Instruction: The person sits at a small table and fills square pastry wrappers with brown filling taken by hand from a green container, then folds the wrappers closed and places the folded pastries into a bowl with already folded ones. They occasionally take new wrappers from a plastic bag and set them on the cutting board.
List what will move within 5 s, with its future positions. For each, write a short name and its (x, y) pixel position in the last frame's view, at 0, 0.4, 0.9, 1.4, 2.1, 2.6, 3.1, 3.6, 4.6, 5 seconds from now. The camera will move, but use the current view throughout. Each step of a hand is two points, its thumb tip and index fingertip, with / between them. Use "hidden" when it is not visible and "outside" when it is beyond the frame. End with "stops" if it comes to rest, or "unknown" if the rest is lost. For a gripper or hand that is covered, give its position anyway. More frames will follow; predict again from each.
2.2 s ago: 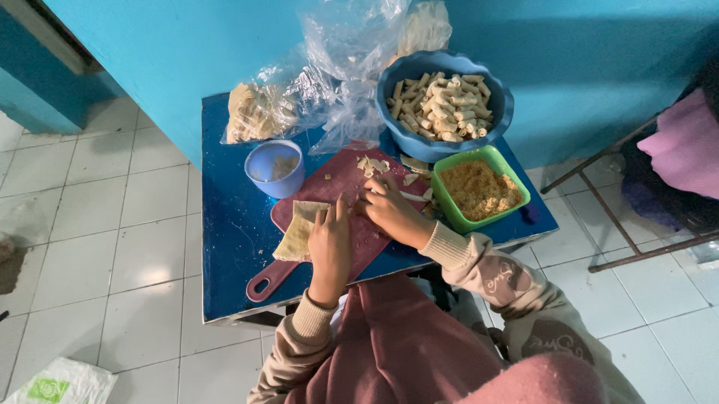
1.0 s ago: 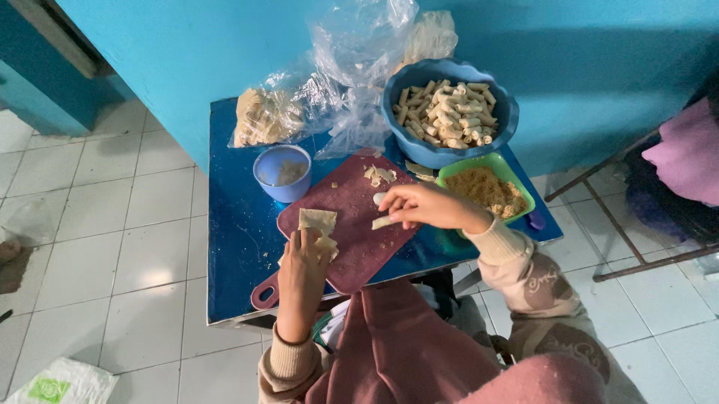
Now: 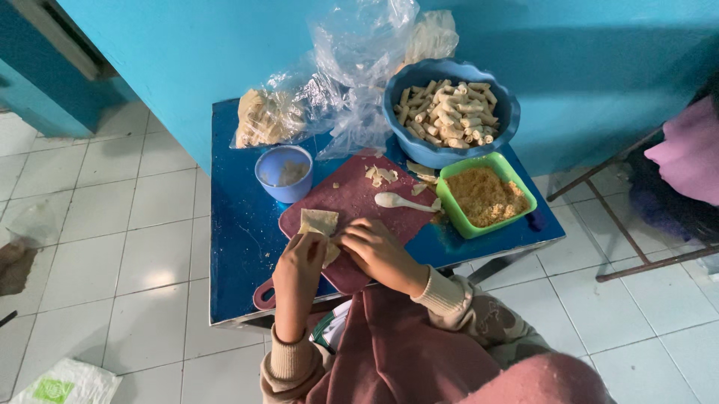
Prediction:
white plastic spoon: (394, 201) (394, 201) (394, 201) (387, 207) (365, 207) (371, 200) (378, 208) (386, 198) stops
pastry wrapper for a roll: (320, 245) (313, 241) (335, 216) (369, 226) stops
stack of pastry wrappers: (324, 254) (316, 256) (296, 251) stops
left hand: (323, 241)/(320, 240) (293, 229)/(290, 226) (334, 214)/(326, 216) (353, 231)/(346, 219) (354, 231)/(346, 223) (352, 230)/(347, 225) (352, 231)/(347, 227) (354, 232)/(348, 226) (355, 238)/(350, 228) (358, 241)/(345, 220)
right hand: (351, 250)/(339, 239) (341, 261)/(328, 247) (373, 231)/(361, 221) (396, 212)/(393, 201) (388, 218)/(371, 208) (393, 215)/(371, 202) (388, 225)/(386, 218) (405, 219)/(398, 209) (465, 197)/(468, 199) (404, 206)/(411, 208)

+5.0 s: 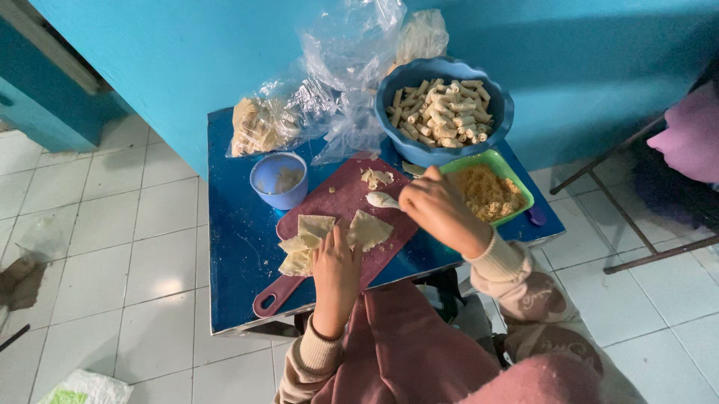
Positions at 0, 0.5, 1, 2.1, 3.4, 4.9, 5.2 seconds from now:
pastry wrapper for a roll: (368, 230) (362, 226) (361, 227) (362, 223) (363, 223) (354, 218) (360, 221)
left hand: (358, 243)/(344, 223) (364, 241)/(342, 225) (364, 241)/(344, 230) (364, 241)/(361, 229) (361, 229)/(351, 220) (318, 246)/(313, 218) (300, 242)/(293, 230)
right hand: (402, 206)/(409, 208) (366, 240)/(359, 230) (361, 234)/(372, 227) (373, 233)/(374, 223) (375, 237)/(368, 224) (355, 222)/(354, 201) (365, 225)/(362, 217)

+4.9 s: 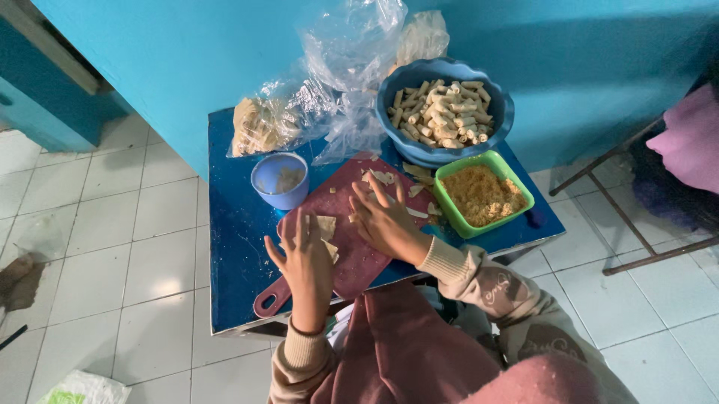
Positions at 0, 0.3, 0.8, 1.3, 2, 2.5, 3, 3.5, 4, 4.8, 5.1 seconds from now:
pastry wrapper for a roll: (354, 219) (360, 221) (359, 222) (360, 228) (364, 230) stops
left hand: (318, 246)/(313, 218) (300, 242)/(293, 230) (302, 241)/(290, 238) (355, 239)/(351, 226) (359, 240)/(358, 220) (363, 245)/(355, 238) (364, 251)/(359, 244) (366, 252)/(361, 244) (359, 250)/(359, 244) (359, 251)/(359, 240) (360, 252)/(358, 229)
right hand: (355, 222)/(354, 201) (365, 226)/(362, 217) (371, 224)/(364, 213) (369, 232)/(366, 214) (376, 238)/(373, 220) (379, 247)/(374, 229) (378, 251)/(375, 238) (380, 254)/(376, 244) (379, 248)/(375, 239) (383, 248)/(375, 232) (376, 239)/(368, 226)

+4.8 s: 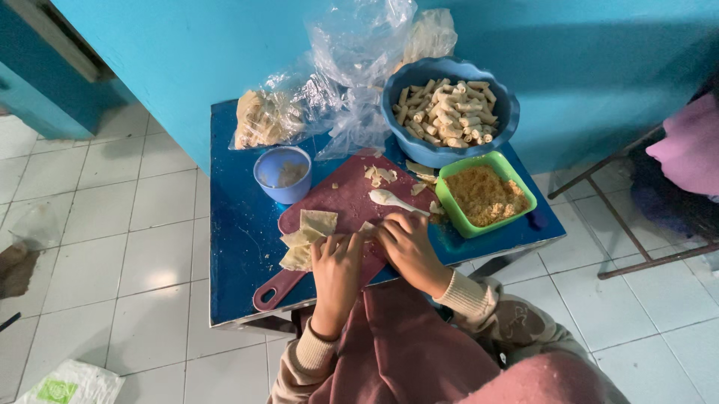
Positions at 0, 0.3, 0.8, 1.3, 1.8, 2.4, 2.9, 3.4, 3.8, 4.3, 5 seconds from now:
pastry wrapper for a roll: (367, 232) (366, 231) (359, 224) (359, 224) (360, 227) (377, 223) (402, 188) hidden hidden hidden hidden
torn pastry wrapper piece: (318, 220) (318, 220) (318, 220) (318, 220) (318, 220) (324, 222) (354, 210) (360, 219) (355, 221) (355, 222) (364, 230)
left hand: (358, 248)/(359, 237) (360, 249)/(358, 226) (339, 231)/(335, 210) (292, 237)/(286, 234) (295, 237)/(282, 234) (309, 218)/(296, 218) (353, 214)/(348, 201) (329, 234)/(327, 208) (304, 241)/(296, 239) (308, 236)/(306, 228) (301, 238)/(298, 228)
right hand: (383, 246)/(375, 229) (376, 237)/(368, 223) (372, 229)/(361, 216) (371, 227)/(366, 221) (374, 228)/(365, 223) (386, 223)/(373, 222) (411, 188)/(398, 182) (403, 196)/(398, 160) (364, 225)/(374, 218) (365, 222)/(366, 213) (378, 227)/(363, 220)

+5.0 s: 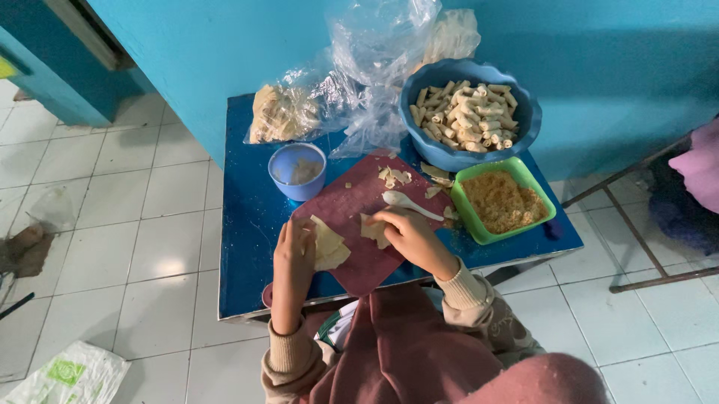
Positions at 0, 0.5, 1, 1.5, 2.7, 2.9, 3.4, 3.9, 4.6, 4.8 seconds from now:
torn pastry wrapper piece: (374, 230) (412, 213) (391, 241) (378, 240) (381, 239) (386, 237) (376, 238) (370, 213) stops
square pastry wrapper: (328, 241) (381, 229) stops
left hand: (311, 235)/(308, 225) (358, 234)/(365, 222) (374, 235)/(371, 223) (370, 247)/(366, 231) (376, 246)/(378, 242) (374, 243)/(375, 244) (375, 236)/(371, 229) (367, 211)/(361, 206) (369, 217)/(365, 213) (367, 219)/(364, 215)
right hand: (388, 228)/(373, 220) (423, 218)/(409, 204) (400, 235)/(387, 230) (375, 245)/(373, 233) (391, 240)/(387, 229) (389, 248)/(387, 234) (381, 238)/(384, 229) (376, 214)/(378, 205) (376, 223)/(376, 211) (380, 224)/(378, 215)

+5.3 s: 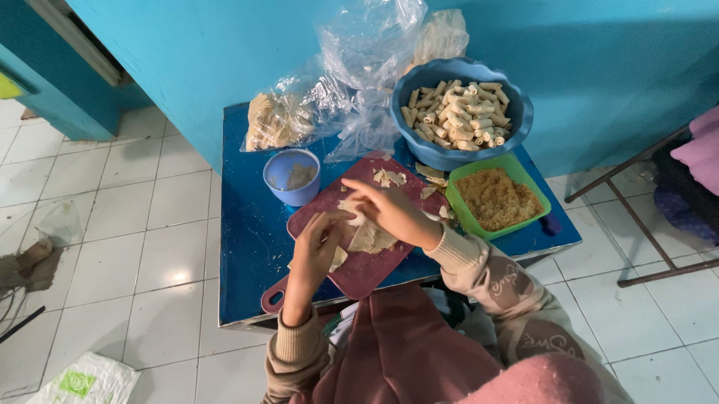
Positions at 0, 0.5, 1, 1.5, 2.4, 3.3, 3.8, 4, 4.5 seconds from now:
white plastic spoon: (393, 199) (393, 199) (393, 199) (387, 200) (375, 210) (394, 202) stops
torn pastry wrapper piece: (348, 208) (345, 211) (345, 211) (345, 211) (345, 211) (345, 211) (348, 210) (346, 211) (338, 218)
left hand: (338, 228)/(350, 216) (369, 233)/(358, 206) (366, 241)/(363, 232) (367, 256)/(372, 244) (369, 260)/(376, 232) (366, 258)/(375, 233) (344, 227)/(346, 216) (340, 225)/(341, 220) (321, 241)/(323, 222)
right hand: (357, 211)/(343, 186) (376, 231)/(373, 212) (376, 232)/(376, 225) (398, 212)/(394, 203) (393, 226)/(387, 218) (421, 229)/(407, 213) (480, 193)/(480, 181) (478, 210)/(483, 205) (482, 196)/(483, 199)

